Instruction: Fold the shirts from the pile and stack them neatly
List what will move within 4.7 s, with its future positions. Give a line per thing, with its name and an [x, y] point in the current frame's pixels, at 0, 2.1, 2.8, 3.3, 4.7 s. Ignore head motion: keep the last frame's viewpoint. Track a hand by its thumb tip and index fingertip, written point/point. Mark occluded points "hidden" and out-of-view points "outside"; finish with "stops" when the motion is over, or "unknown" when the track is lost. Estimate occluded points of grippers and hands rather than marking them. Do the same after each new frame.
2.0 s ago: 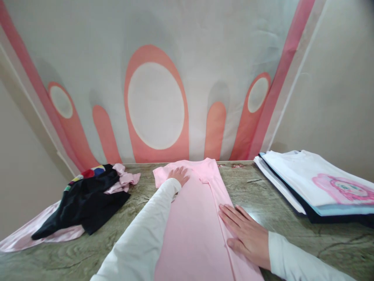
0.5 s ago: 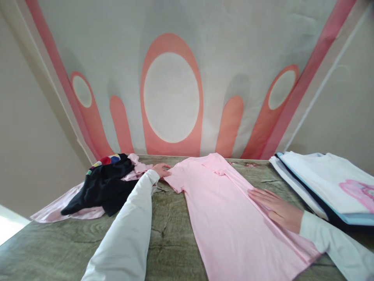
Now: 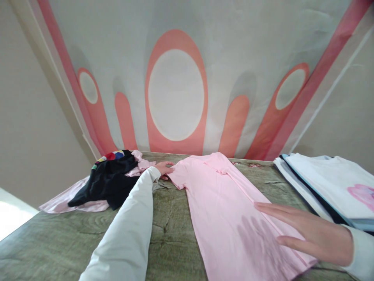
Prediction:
plain light pink T-shirt: [227, 203] [234, 199] [235, 200] [230, 201] [223, 203]
left hand: [176, 171]/[175, 166] [197, 159]/[198, 158] [202, 170]/[199, 162] [199, 168]/[197, 161] [202, 179]/[203, 171]

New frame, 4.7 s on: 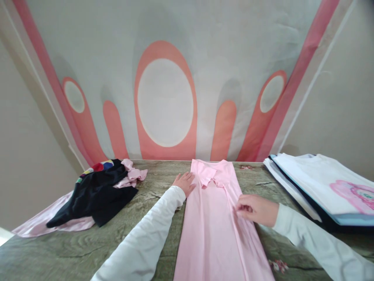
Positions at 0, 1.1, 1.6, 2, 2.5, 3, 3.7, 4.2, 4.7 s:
left hand: [195, 185]/[196, 177] [200, 198]/[202, 187] [196, 186]/[198, 178] [193, 184]/[196, 176] [198, 189]/[201, 181] [198, 188]/[201, 181] [200, 190]/[203, 182] [198, 191]/[200, 188] [194, 193]/[193, 192]
right hand: [239, 210]/[237, 211] [215, 168]/[215, 169] [216, 168]/[215, 166] [217, 169]/[216, 167] [205, 187]/[205, 187] [202, 186]/[204, 187] [205, 186]/[206, 187] [202, 190]/[204, 191] [203, 189]/[204, 191]

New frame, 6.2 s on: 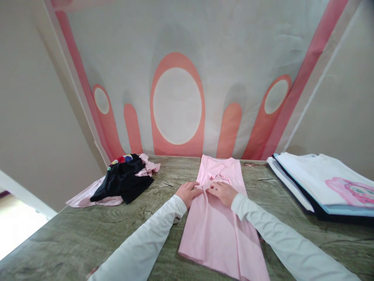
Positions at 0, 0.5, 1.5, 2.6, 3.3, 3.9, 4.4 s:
left hand: [199, 195]/[202, 193] [193, 193]/[196, 194] [200, 199]/[196, 200] [197, 221]/[192, 222] [198, 211]/[197, 215] [205, 193]/[206, 182] [205, 194]/[208, 184]
right hand: [214, 193]/[207, 191] [214, 194]/[207, 193] [214, 193]/[208, 191] [216, 193]/[208, 192] [216, 191]/[208, 190] [210, 177]/[211, 179] [211, 181]/[210, 182]

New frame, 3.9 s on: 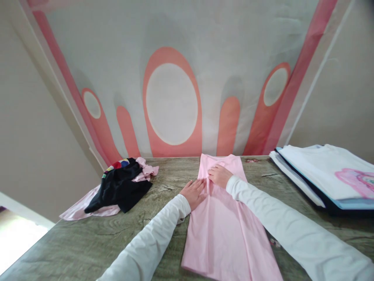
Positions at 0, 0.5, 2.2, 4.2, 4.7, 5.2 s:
plain light pink T-shirt: [223, 205] [223, 204] [224, 204] [225, 205] [224, 198] [223, 194]
left hand: [207, 195]/[207, 183] [206, 196]/[209, 185] [208, 245]/[216, 231] unknown
right hand: [210, 178]/[212, 179] [213, 181]/[211, 182] [217, 186]/[208, 184] [217, 186]/[209, 184] [228, 163]/[226, 162] [220, 163]/[222, 164]

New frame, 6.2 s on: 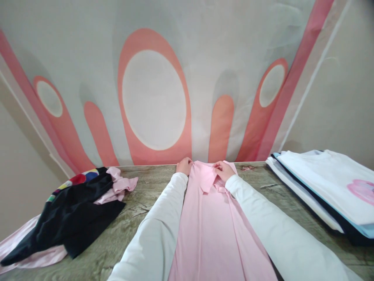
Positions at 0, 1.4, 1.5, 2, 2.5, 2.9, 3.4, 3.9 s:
left hand: [193, 163]/[192, 163] [207, 187]/[204, 187] [208, 186]/[205, 187] [206, 195]/[206, 188] [205, 223]/[197, 223] [199, 223]/[196, 227] [201, 211]/[201, 208] [209, 224]/[207, 201]

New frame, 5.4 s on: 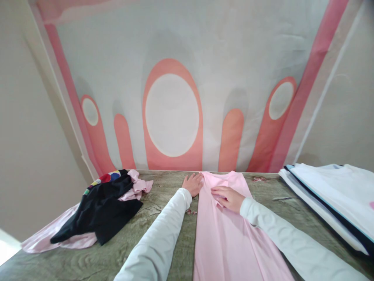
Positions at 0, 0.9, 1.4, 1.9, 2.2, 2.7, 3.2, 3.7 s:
left hand: [203, 183]/[204, 175] [215, 190]/[216, 181] unknown
right hand: [217, 199]/[210, 194] [228, 185]/[224, 182] [226, 181]/[227, 181] [228, 181]/[227, 179] [229, 183]/[228, 179] [225, 185]/[222, 181] [238, 179]/[236, 174] [237, 181]/[235, 176]

